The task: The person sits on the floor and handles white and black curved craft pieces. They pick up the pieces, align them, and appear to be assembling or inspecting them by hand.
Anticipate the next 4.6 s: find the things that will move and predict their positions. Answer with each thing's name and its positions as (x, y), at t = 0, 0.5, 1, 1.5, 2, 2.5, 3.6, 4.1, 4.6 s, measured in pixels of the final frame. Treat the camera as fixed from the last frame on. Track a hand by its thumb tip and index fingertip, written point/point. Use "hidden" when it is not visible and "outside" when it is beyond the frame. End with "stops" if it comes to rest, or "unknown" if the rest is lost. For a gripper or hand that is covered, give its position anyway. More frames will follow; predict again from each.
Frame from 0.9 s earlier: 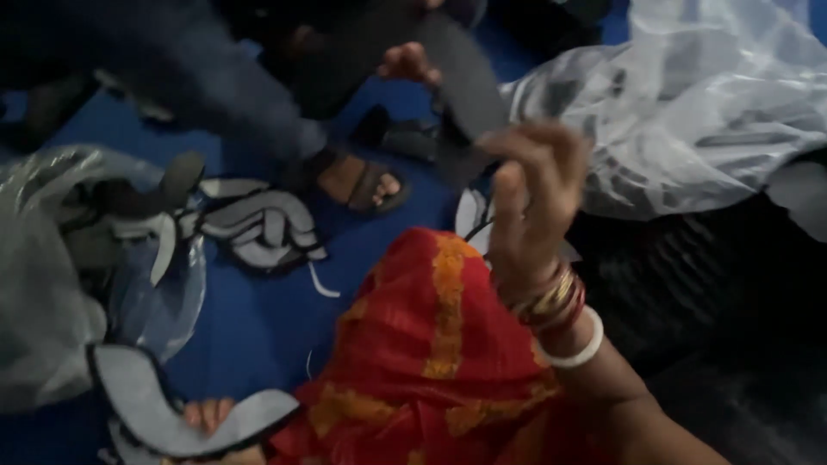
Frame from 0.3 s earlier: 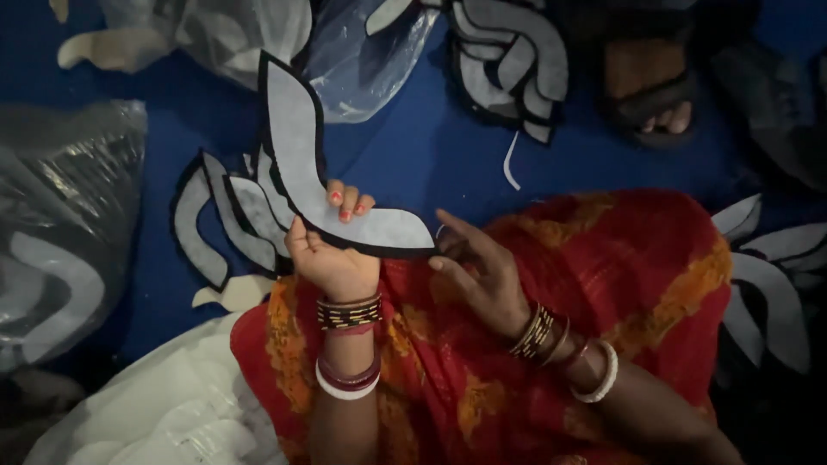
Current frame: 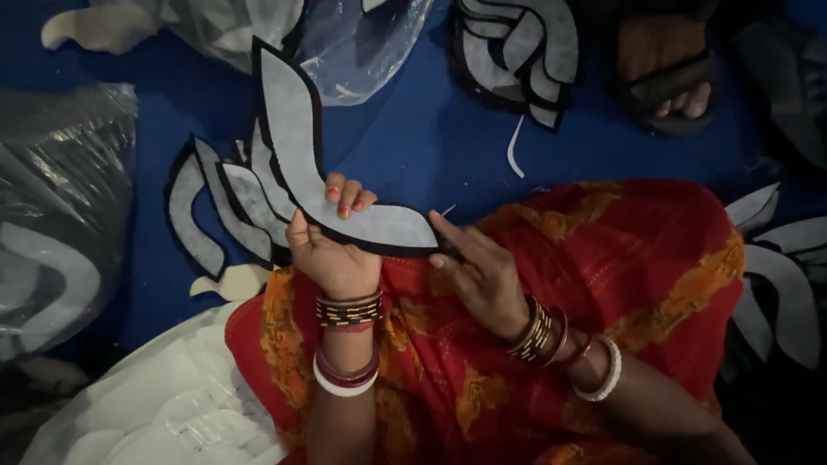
stack of curved white and black pieces: (314, 194) (316, 195) (324, 171) (322, 149) (313, 142) (335, 141) (346, 181) (339, 199) (334, 196)
curved white piece with black edge: (788, 287) (788, 287) (788, 287) outside (786, 313) stops
left hand: (298, 207)/(318, 186) (303, 192)/(324, 192) (304, 156)/(315, 159) (320, 141)/(329, 150) (305, 143)/(322, 152) (323, 149)/(347, 149) (321, 186)/(346, 165) (307, 205)/(334, 169) (307, 202)/(331, 172)
right hand: (434, 262)/(436, 214) (454, 242)/(455, 199) (765, 289)/(784, 295) outside (784, 257)/(800, 278) (826, 228)/outside (518, 182)/(511, 151) (418, 254)/(419, 185) (415, 252)/(427, 186)

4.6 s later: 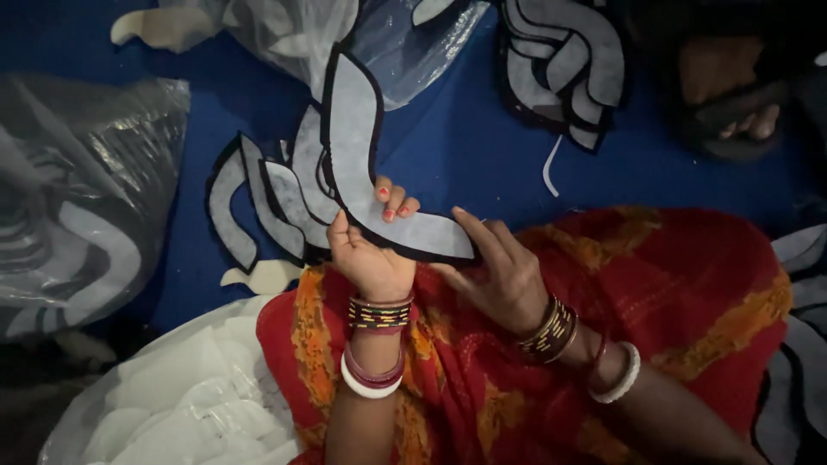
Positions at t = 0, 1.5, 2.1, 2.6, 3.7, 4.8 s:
stack of curved white and black pieces: (366, 207) (367, 205) (504, 242) (504, 263) (484, 259) (488, 266)
left hand: (338, 209)/(365, 183) (341, 213)/(376, 200) (465, 289)/(498, 231) (487, 303)/(510, 247) (485, 295)/(507, 246) (488, 294)/(509, 241)
right hand: (437, 269)/(457, 207) (471, 233)/(463, 223) (563, 194)/(535, 143) (580, 189)/(534, 148) (545, 206)/(511, 189) (528, 176)/(501, 181)

